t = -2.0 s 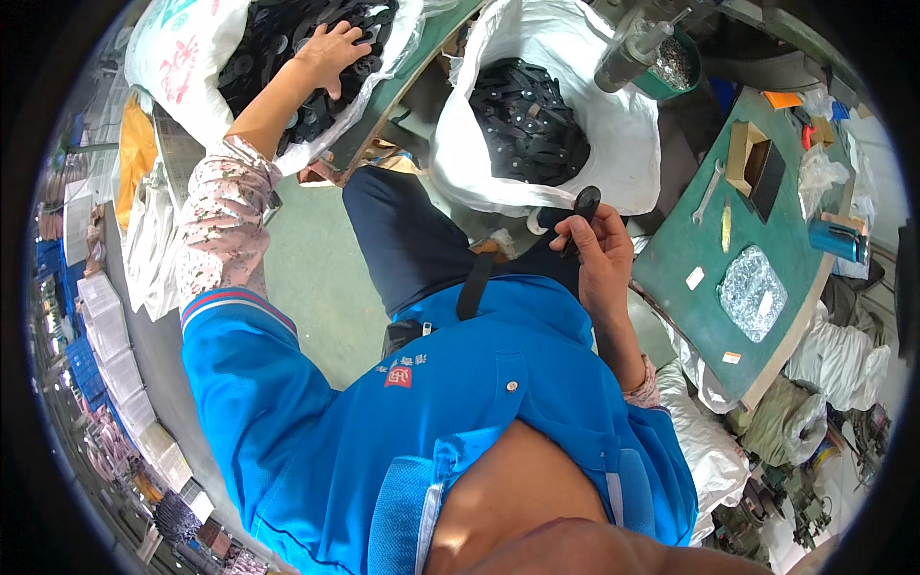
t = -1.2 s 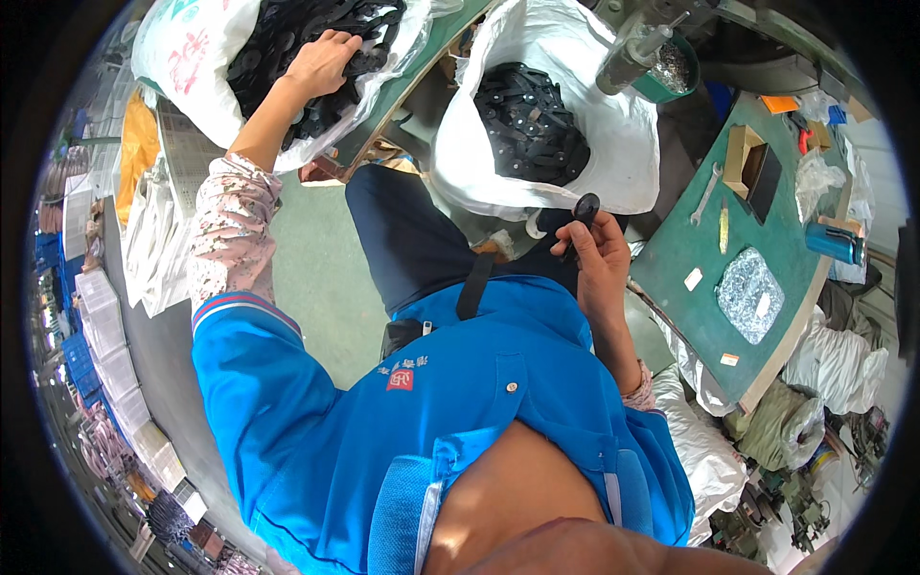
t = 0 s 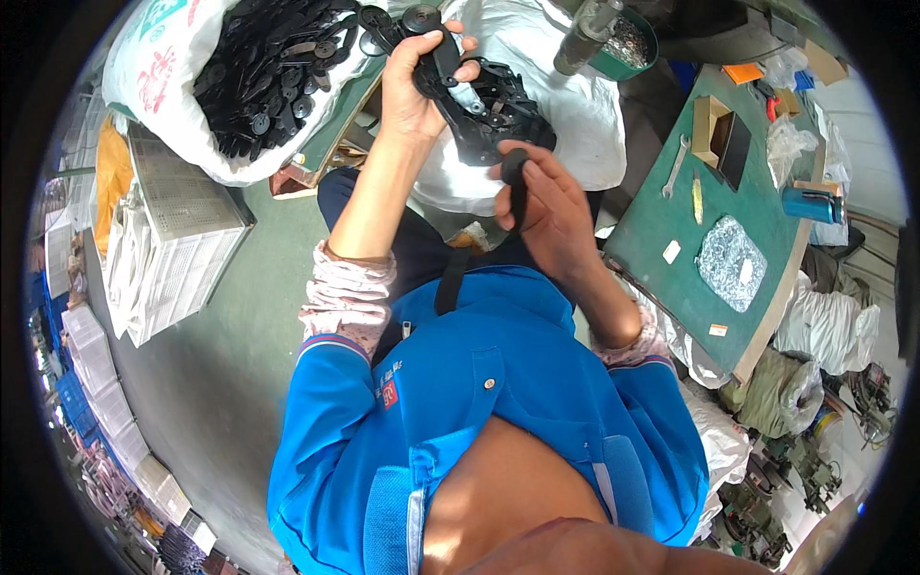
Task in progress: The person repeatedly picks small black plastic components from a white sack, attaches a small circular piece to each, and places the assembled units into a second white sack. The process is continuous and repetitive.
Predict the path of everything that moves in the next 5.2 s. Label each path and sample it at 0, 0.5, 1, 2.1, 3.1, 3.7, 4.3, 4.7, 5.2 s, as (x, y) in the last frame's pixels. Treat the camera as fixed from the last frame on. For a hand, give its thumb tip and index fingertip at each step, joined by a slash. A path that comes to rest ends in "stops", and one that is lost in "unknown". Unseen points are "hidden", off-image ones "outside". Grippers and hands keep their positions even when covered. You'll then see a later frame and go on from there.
handful of black plastic parts: (428, 55) (453, 72) (479, 93) (477, 94) (479, 80) (493, 90) (495, 80) (502, 86) (532, 103)
black plastic lever with round head: (515, 180) (541, 168) (657, 41) hidden hidden hidden hidden hidden hidden
left hand: (426, 36)/(451, 27) (451, 50)/(470, 41) (495, 80)/(511, 72) (512, 100)/(516, 79) (502, 93)/(497, 77) (513, 90)/(524, 85) (534, 98)/(539, 91) (514, 98)/(536, 85) (550, 119)/(573, 129)
right hand: (528, 166)/(507, 145) (549, 173)/(559, 140) outside (596, 97)/(586, 66) (589, 69)/(581, 49) (581, 118)/(552, 102) (620, 66)/(605, 49) outside (571, 81)/(550, 93)

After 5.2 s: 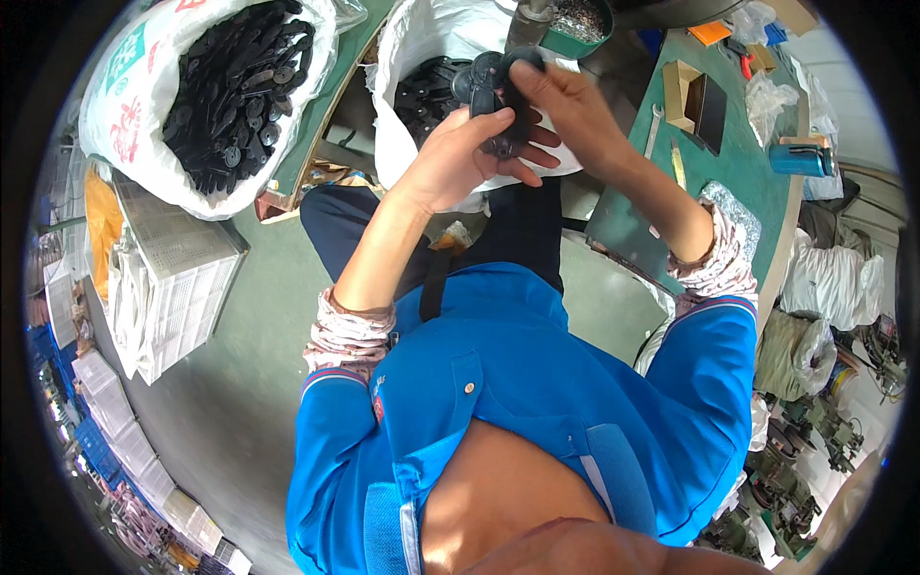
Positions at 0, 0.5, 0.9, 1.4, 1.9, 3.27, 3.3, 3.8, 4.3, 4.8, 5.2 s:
handful of black plastic parts: hidden hidden hidden hidden hidden hidden hidden (224, 66) (350, 69) (435, 79) (441, 78)
black plastic lever with round head: hidden hidden hidden (528, 115) (561, 167) (522, 186) (522, 187) (513, 184) (482, 80) (567, 44) (564, 12)
left hand: (506, 108)/(533, 115) (510, 114)/(537, 114) (519, 139)/(541, 109) (516, 161)/(533, 134) (269, 100)/(270, 34) (264, 79)/(263, 40) (261, 76)/(258, 38) (226, 63)/(203, 59) (354, 64)/(328, 33) (450, 72)/(420, 31) (454, 63)/(437, 36)
right hand: (521, 66)/(505, 82) (531, 63)/(516, 49) outside (533, 119)/(521, 120) (568, 170)/(554, 165) (528, 191)/(513, 187) (528, 192)/(512, 188) (519, 190)/(501, 192) (486, 78)/(469, 50) (581, 17)/(567, 2) outside

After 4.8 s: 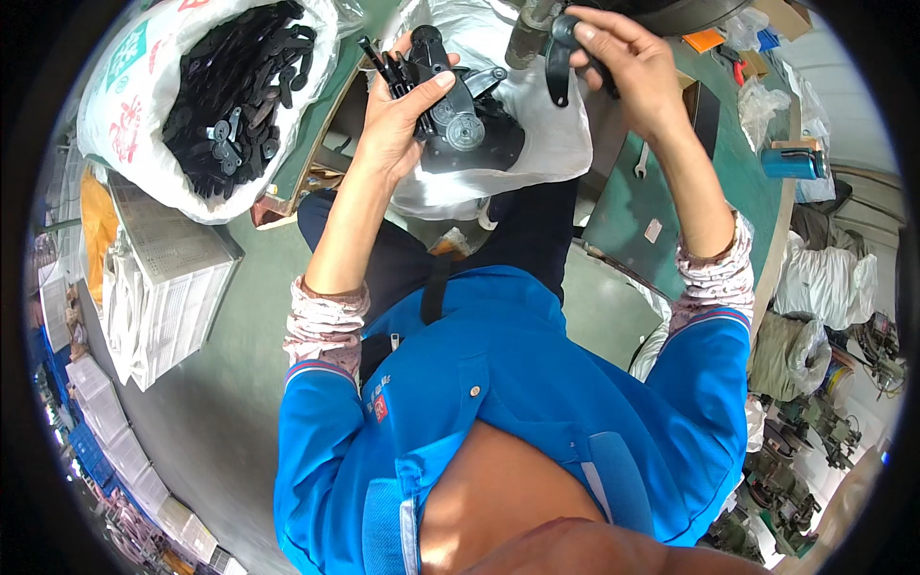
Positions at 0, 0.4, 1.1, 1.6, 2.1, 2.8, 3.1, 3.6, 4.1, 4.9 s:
handful of black plastic parts: (434, 86) (441, 85) (442, 87) (450, 90) (453, 95) (452, 99) (456, 95) (453, 86) (440, 84) (458, 75)
black plastic lever with round head: (563, 52) (561, 21) hidden hidden hidden hidden hidden hidden hidden hidden
black plastic lever with round head: hidden hidden hidden hidden hidden hidden hidden (506, 110) (536, 109) (549, 58)
left hand: (449, 79)/(419, 38) (454, 70)/(436, 44) (452, 73)/(439, 55) (452, 71)/(464, 62) (450, 72)/(460, 61) (456, 87)/(468, 76) (452, 80)/(468, 67) (469, 87)/(469, 55) (459, 81)/(430, 47) (480, 66)/(472, 49)
right hand: (578, 25)/(564, 10) outside (562, 102)/(553, 77) (510, 149)/(478, 120) (530, 166)/(502, 148) outside outside (510, 122)/(509, 119) (542, 94)/(527, 74) (536, 19)/(530, 4)

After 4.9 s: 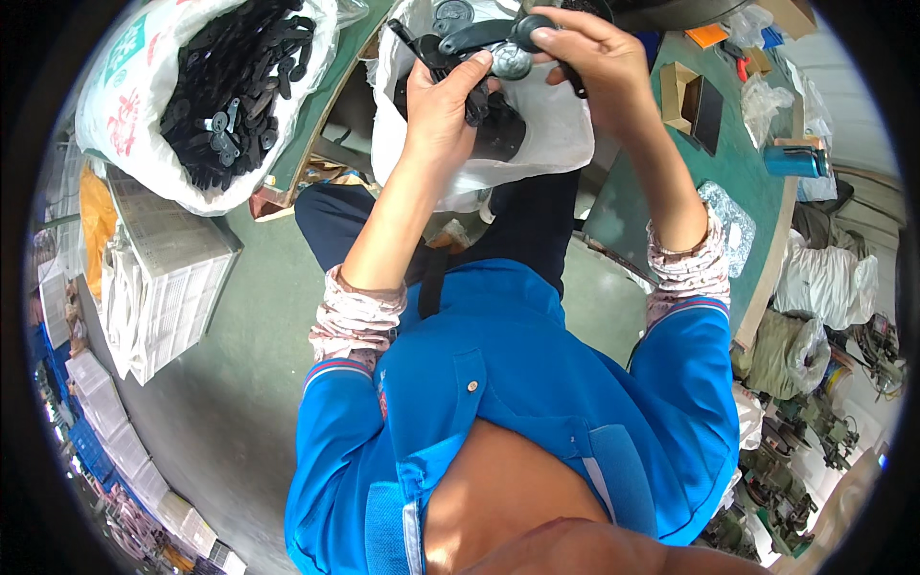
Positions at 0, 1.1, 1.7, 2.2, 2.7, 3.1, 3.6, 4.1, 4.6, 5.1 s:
handful of black plastic parts: (460, 65) (453, 72) (463, 79) (465, 92) (473, 95) (456, 94) (470, 90) (480, 85) hidden hidden
black plastic lever with round head: (553, 49) (569, 21) hidden hidden hidden hidden hidden hidden hidden hidden
black plastic lever with round head: hidden hidden hidden hidden hidden hidden hidden hidden (500, 79) (526, 22)
left hand: (482, 56)/(475, 39) (468, 73)/(461, 57) (498, 98)/(503, 70) (478, 83)/(489, 65) (517, 109)/(519, 96) (482, 94)/(490, 72) (501, 98)/(491, 70) (491, 106)/(490, 80) (477, 81)/(481, 74) (493, 89)/(503, 65)
right hand: (540, 9)/outside outside (571, 63)/(551, 36) outside (519, 72)/(505, 63) (539, 70)/(515, 58) outside (553, 8)/(539, 1) (535, 103)/(522, 116) outside

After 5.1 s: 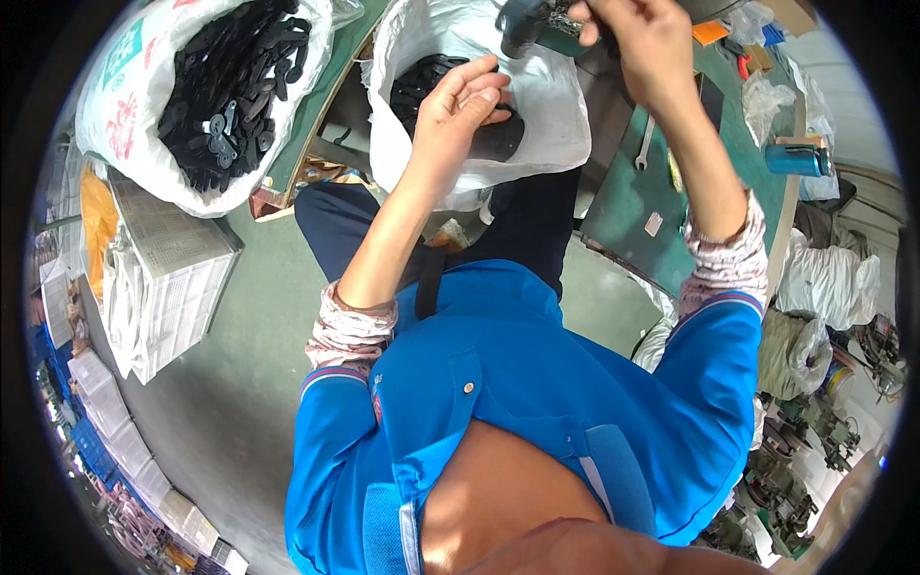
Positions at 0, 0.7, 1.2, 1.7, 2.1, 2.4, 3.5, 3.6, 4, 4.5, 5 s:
handful of black plastic parts: hidden hidden hidden hidden hidden hidden (216, 72) (207, 77) (220, 87) (363, 59) (433, 86)
black plastic lever with round head: (523, 20) outside hidden hidden hidden hidden hidden hidden hidden hidden hidden
left hand: (490, 88)/(501, 64) (327, 92)/(305, 77) (265, 144)/(228, 93) (251, 147)/(232, 88) (258, 154)/(243, 81) (252, 137)/(242, 85) (222, 56)/(214, 46) (214, 62)/(208, 54) (211, 60)/(218, 48) (377, 52)/(404, 40) (470, 89)/(471, 78)
right hand: outside outside (526, 82)/(527, 48) (475, 218)/(465, 203) (463, 218)/(452, 205) (460, 222)/(449, 209) (457, 227)/(445, 215) unknown

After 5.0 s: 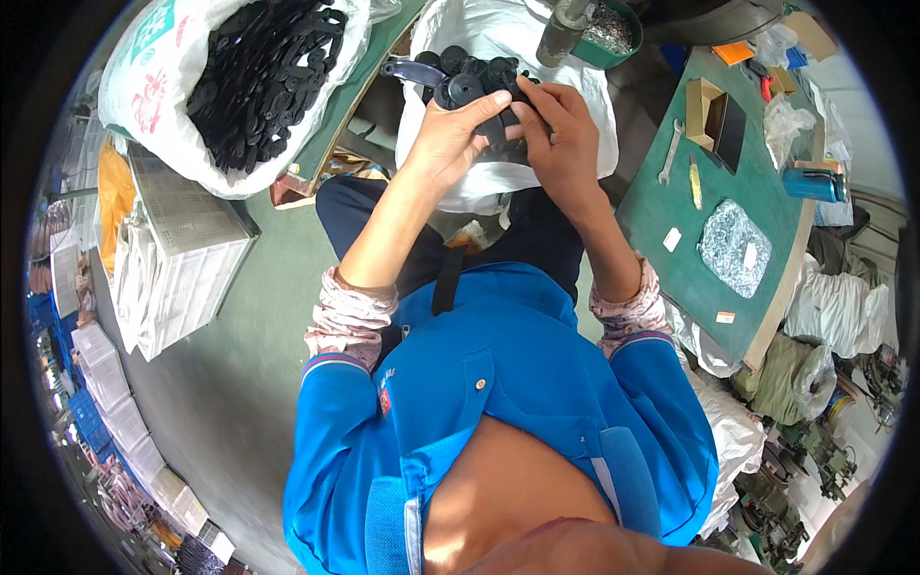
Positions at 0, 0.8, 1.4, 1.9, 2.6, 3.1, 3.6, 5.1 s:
handful of black plastic parts: (463, 89) (483, 92) (507, 109) (509, 126) (516, 125) (513, 115) (521, 126) (522, 176)
left hand: (499, 94)/(500, 84) (518, 97)/(529, 85) (535, 132)/(544, 112) (531, 147)/(543, 120) (532, 135)/(546, 102) (524, 120)/(538, 99) (535, 138)/(542, 117) (522, 128)/(549, 165)
right hand: (519, 108)/(523, 84) outside (556, 73)/(549, 50) (613, 44)/(590, 46) (620, 10)/outside outside (556, 113)/(541, 91) (584, 84)/(541, 69)

